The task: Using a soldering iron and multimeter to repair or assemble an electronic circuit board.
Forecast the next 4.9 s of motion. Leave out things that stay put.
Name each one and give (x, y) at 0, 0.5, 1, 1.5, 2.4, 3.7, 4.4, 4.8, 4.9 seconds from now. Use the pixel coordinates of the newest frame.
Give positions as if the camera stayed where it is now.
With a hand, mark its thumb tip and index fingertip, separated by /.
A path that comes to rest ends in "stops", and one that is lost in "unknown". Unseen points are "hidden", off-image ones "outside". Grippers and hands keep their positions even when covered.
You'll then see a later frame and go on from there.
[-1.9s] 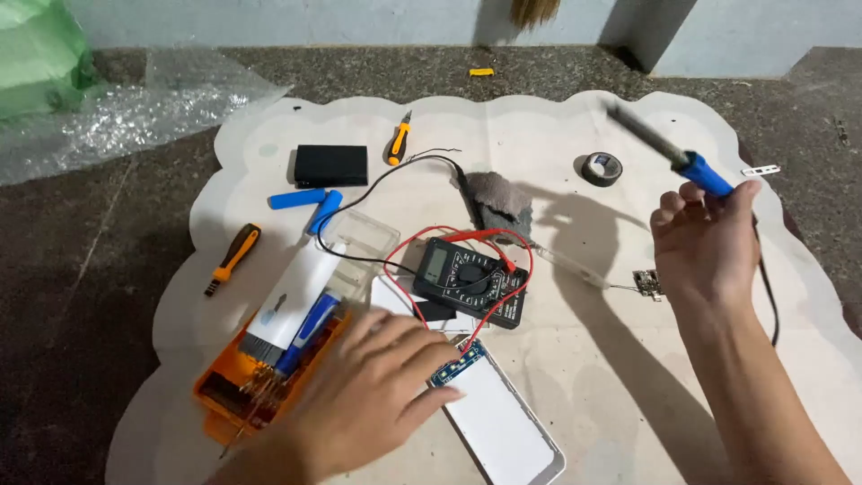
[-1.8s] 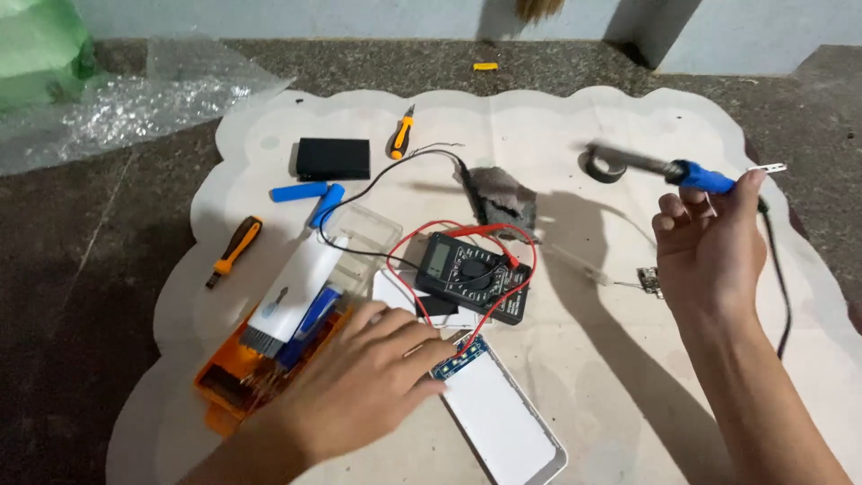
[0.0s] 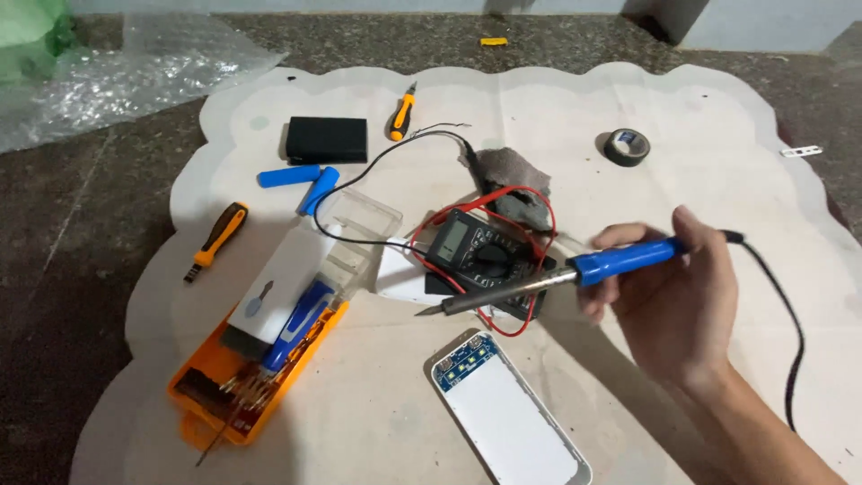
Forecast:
blue-handled soldering iron: (589, 268) (590, 291) (614, 304) (614, 282) (632, 325) (613, 332) (620, 333) stops
white plastic power bank shell: (506, 416) (506, 416) (506, 416) (493, 417) (489, 411) (480, 389) stops
right hand: (676, 216)/(594, 248) (670, 240)/(590, 280) (647, 244)/(615, 290) (679, 234)/(608, 264) (661, 269)/(645, 301) (641, 280)/(627, 309) (649, 279)/(633, 308) stops

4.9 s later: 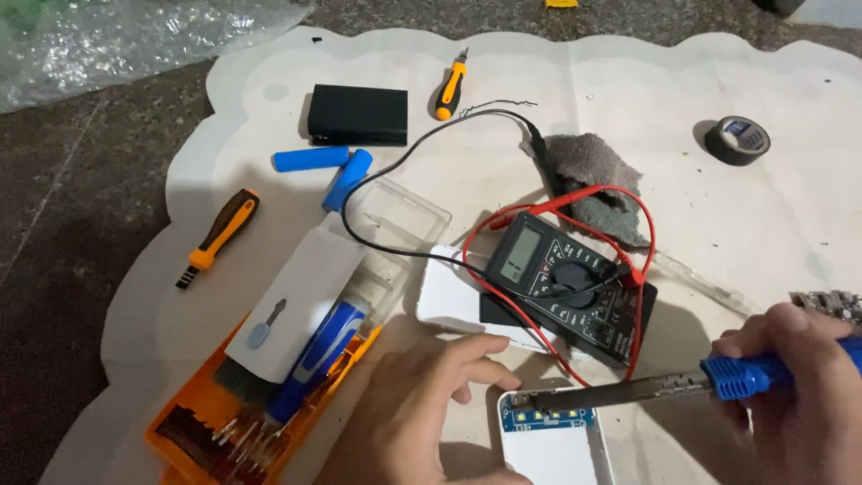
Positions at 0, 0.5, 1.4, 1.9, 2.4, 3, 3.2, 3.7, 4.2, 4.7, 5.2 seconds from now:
blue-handled soldering iron: (731, 377) (731, 378) (766, 458) (752, 421) (730, 392) (718, 384) stops
white plastic power bank shell: (554, 457) (552, 462) (558, 484) outside outside outside stops
left hand: (534, 481)/(505, 341) (531, 484)/(503, 346) outside/(511, 357) outside/(506, 356) stops
right hand: (777, 311)/(747, 350) (784, 312)/(760, 350) (758, 467)/(758, 424) (795, 435)/(756, 392) (792, 325)/(755, 371) (765, 314)/(726, 365) (770, 313)/(738, 362) (775, 310)/(754, 350) (778, 313)/(755, 354) stops

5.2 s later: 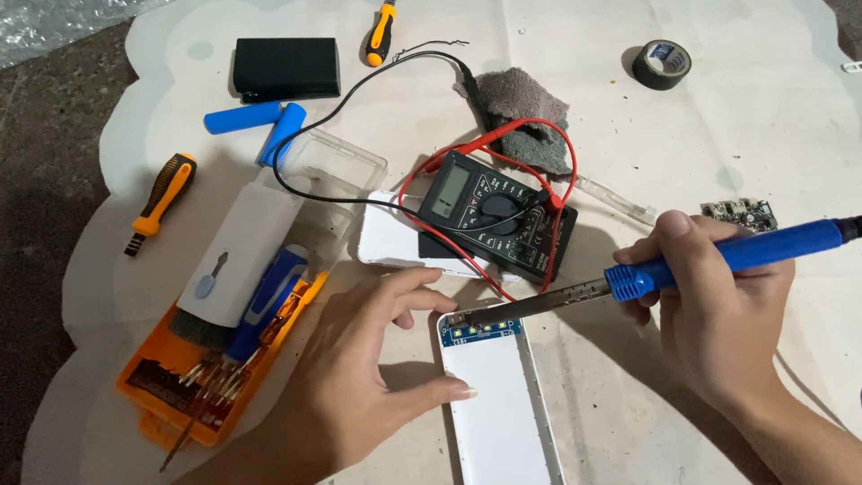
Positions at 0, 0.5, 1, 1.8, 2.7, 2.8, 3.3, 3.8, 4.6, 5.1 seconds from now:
right hand: (673, 218)/(655, 253) (668, 214)/(643, 260) (670, 216)/(651, 254) (670, 215)/(641, 264) (677, 229)/(649, 274) (677, 230)/(651, 270) (681, 226)/(652, 270) (684, 225)/(648, 266) (693, 224)/(668, 258) (693, 223)/(667, 260)

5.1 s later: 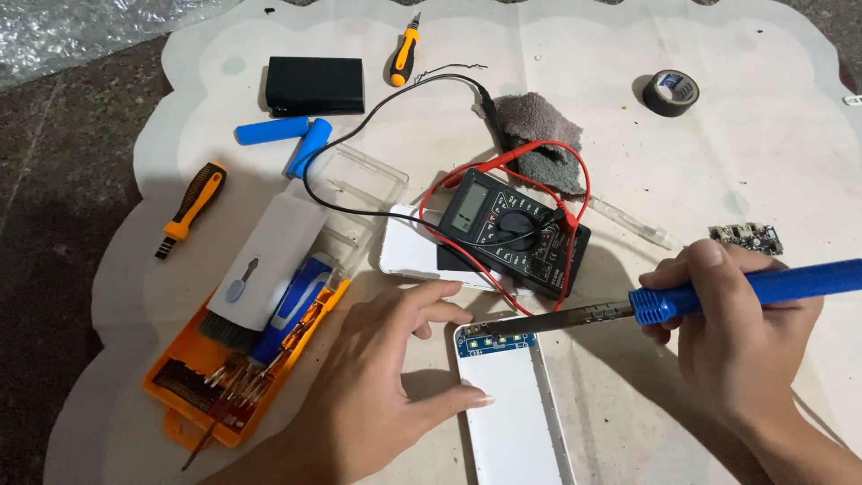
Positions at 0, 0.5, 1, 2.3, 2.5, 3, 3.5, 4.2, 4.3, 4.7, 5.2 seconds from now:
blue-handled soldering iron: (653, 304) (663, 304) (686, 291) (678, 294) (683, 296) (670, 302) (684, 297) (683, 295) stops
white plastic power bank shell: (513, 412) (511, 408) (505, 407) (499, 412) (495, 414) (493, 399) (491, 404) (469, 404) stops
small blue circuit board: (496, 338) (493, 339) (478, 343) (471, 346) (469, 349) (472, 343) (472, 347) (462, 337) stops
left hand: (485, 403)/(456, 286) (480, 392)/(457, 287) (466, 374)/(455, 290) (469, 367)/(457, 300) (429, 322)/(425, 292) (476, 365)/(472, 322) (471, 359)/(487, 330) (441, 356)/(472, 345) (444, 353)/(471, 343) stops
right hand: (701, 246)/(676, 280) (714, 243)/(683, 281) (742, 231)/(711, 268) (729, 233)/(702, 273) (738, 234)/(701, 275) (724, 237)/(698, 281) (738, 237)/(696, 277) (737, 232)/(695, 276) (734, 231)/(695, 275) (732, 233)/(693, 274) (733, 229)/(709, 269)

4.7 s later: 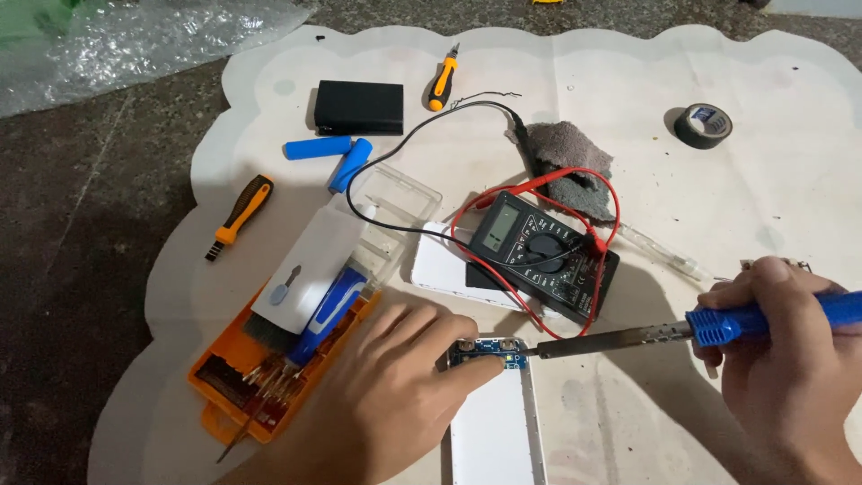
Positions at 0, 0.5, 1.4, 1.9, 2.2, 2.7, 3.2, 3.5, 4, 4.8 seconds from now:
white plastic power bank shell: (494, 424) (497, 420) (501, 421) (498, 417) (499, 419) (500, 423) (503, 425) (505, 425) (508, 432) (515, 429)
left hand: (479, 366)/(500, 358) (474, 366)/(495, 362) (469, 373)/(502, 358) (486, 377)/(485, 330) stops
right hand: (767, 268)/(726, 307) (769, 264)/(743, 303) (766, 264)/(740, 298) (769, 264)/(745, 290) (765, 264)/(738, 300) (758, 264)/(735, 297) (756, 262)/(733, 305) (756, 262)/(731, 301) (757, 262)/(736, 301) (755, 263)/(730, 305)

